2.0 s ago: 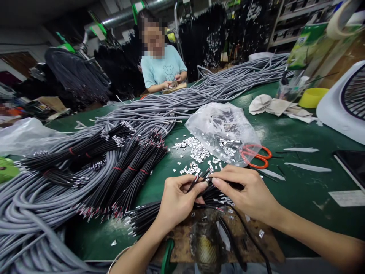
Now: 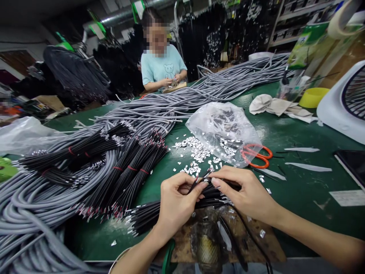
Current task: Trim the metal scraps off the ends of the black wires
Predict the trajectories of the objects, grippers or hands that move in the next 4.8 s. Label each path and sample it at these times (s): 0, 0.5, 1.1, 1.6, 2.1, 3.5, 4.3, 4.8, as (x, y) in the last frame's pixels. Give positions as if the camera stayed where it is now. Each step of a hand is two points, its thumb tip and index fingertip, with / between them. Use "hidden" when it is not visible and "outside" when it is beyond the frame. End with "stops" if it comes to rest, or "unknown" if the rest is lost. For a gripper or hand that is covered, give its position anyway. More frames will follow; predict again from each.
small dark thread snips: (230, 183) (233, 184) (233, 180) (234, 165) (236, 175) (234, 182) (236, 180) (235, 177)
thin bunch of black wires: (194, 184) (193, 182) (197, 185) (207, 201) (196, 182) (203, 183) stops
left hand: (207, 184)/(200, 189) (207, 182)/(203, 190) (211, 183)/(208, 190) (221, 193)/(218, 203) (210, 179)/(210, 188) (210, 182)/(207, 186) (212, 183)/(211, 186) (213, 186)/(209, 190)
right hand: (215, 181)/(207, 180) (217, 180)/(210, 181) (216, 181)/(211, 183) (224, 171)/(221, 177) (218, 178)/(211, 173) (217, 178)/(210, 179) (218, 180)/(212, 181) (217, 182)/(210, 180)

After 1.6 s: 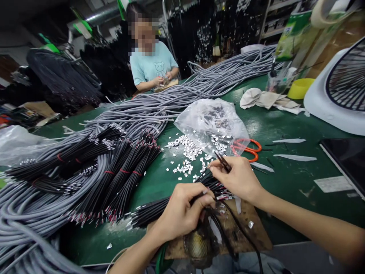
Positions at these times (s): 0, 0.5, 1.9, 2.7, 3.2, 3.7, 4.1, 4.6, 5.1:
small dark thread snips: (223, 162) (224, 171) (222, 179) (224, 176) (223, 174) (237, 143) (228, 153) (221, 157) (221, 155)
thin bunch of black wires: (197, 199) (185, 180) (193, 181) (195, 183) (194, 184) (194, 186) hidden hidden hidden
left hand: (209, 190)/(207, 200) (198, 177)/(199, 186) (199, 180)/(197, 184) (201, 181)/(201, 184) (202, 184)/(199, 187) (204, 191)/(202, 189) (197, 185)/(198, 174) (202, 188)/(206, 181) (200, 187)/(204, 185)
right hand: (213, 169)/(211, 174) (206, 176)/(200, 171) (206, 176)/(199, 177) (207, 178)/(201, 179) (206, 179)/(201, 178) (223, 147)/(223, 152) (224, 154)/(217, 151) (220, 158)/(212, 154) (221, 158)/(213, 155)

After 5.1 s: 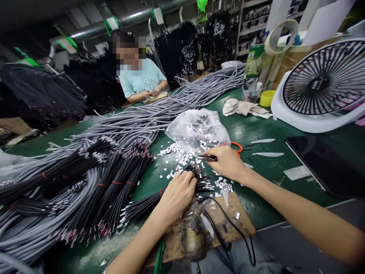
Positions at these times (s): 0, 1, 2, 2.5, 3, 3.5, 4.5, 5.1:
small dark thread snips: (208, 158) (210, 161) (212, 168) (212, 176) (211, 172) (212, 176) (199, 171) (202, 174)
thick bunch of black wires: (192, 173) (167, 167) (182, 177) (177, 184) (178, 186) (177, 183) (175, 181) (172, 184)
left hand: (192, 189)/(196, 187) (177, 162)/(175, 167) (196, 174)/(193, 179) (192, 181)/(187, 185) (192, 182)/(192, 186) (191, 179)/(190, 187) (185, 176)/(182, 189) (186, 178)/(179, 187)
right hand: (208, 160)/(202, 158) (210, 165)/(201, 162) (201, 169)/(197, 167) (199, 176)/(190, 172) (198, 175)/(193, 174) (200, 178)/(192, 180) (188, 169)/(186, 171) (191, 174)/(184, 171)

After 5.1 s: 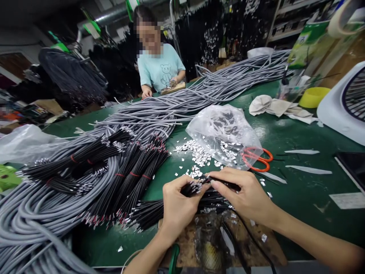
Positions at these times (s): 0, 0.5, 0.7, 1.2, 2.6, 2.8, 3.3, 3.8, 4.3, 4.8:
small dark thread snips: (228, 184) (230, 186) (231, 180) (232, 180) (232, 179) (233, 182) (239, 163) (230, 175) (231, 183) (235, 179)
thick bunch of black wires: (191, 189) (192, 187) (194, 188) (196, 189) (195, 188) (196, 188) (201, 192) (193, 182) (194, 185) (195, 188)
left hand: (207, 185)/(199, 192) (208, 185)/(204, 194) (210, 187)/(205, 195) (214, 191)/(208, 197) (212, 185)/(209, 192) (215, 189)/(209, 187) (217, 193)/(217, 200) (207, 184)/(198, 195) (209, 187)/(195, 195) (212, 188)/(206, 199)
right hand: (215, 183)/(206, 177) (216, 183)/(207, 180) (216, 180)/(209, 175) (218, 184)/(210, 183) (217, 180)/(210, 177) (217, 181)/(210, 181) (230, 162)/(226, 166) (217, 175)/(208, 165) (215, 182)/(206, 179) (215, 181)/(211, 180)

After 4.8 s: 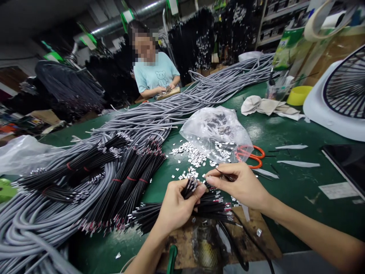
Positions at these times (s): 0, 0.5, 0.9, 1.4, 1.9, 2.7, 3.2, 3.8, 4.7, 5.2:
small dark thread snips: (227, 177) (228, 175) (236, 161) (220, 182) (223, 182) (223, 179) (224, 183) (224, 183) (226, 181) (238, 154)
left hand: (206, 186)/(200, 197) (206, 186)/(200, 191) (204, 182)/(203, 189) (203, 183)/(193, 196) (203, 184)/(198, 189) (206, 185)/(201, 191) (207, 188)/(202, 191) (208, 188)/(193, 195) (211, 189)/(203, 194) (206, 188)/(206, 198)
right hand: (209, 179)/(205, 178) (210, 179)/(205, 181) (219, 160)/(220, 163) (207, 182)/(198, 178) (208, 181)/(200, 181) (207, 182)/(203, 178) (210, 184)/(204, 186) (210, 185)/(204, 187) (214, 184)/(208, 185) (229, 156)/(224, 157)

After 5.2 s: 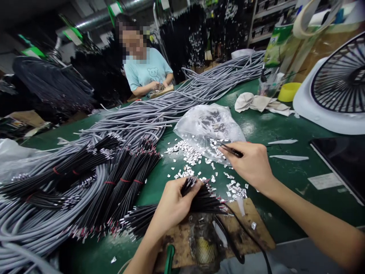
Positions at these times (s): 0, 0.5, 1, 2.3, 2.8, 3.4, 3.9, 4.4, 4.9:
small dark thread snips: (232, 151) (218, 180) (223, 171) (222, 178) (225, 174) (225, 175) (234, 156) (216, 174) (219, 176)
thick bunch of black wires: (189, 186) (180, 178) (193, 186) (181, 185) (188, 186) (188, 187) (189, 185) (182, 182) (181, 181)
left hand: (202, 186)/(201, 195) (193, 174)/(192, 187) (204, 191)/(203, 192) (198, 183)/(198, 188) (204, 188)/(198, 185) (203, 186)/(194, 190) (202, 184)/(204, 190) (195, 179)/(190, 192) (196, 179)/(194, 181)
right hand: (223, 152)/(219, 153) (223, 181)/(218, 183) (214, 172)/(209, 173) (207, 177)/(199, 175) (209, 180)/(202, 180) (208, 181)/(201, 180) (218, 156)/(216, 160) (204, 173)/(197, 169) (205, 174)/(198, 176)

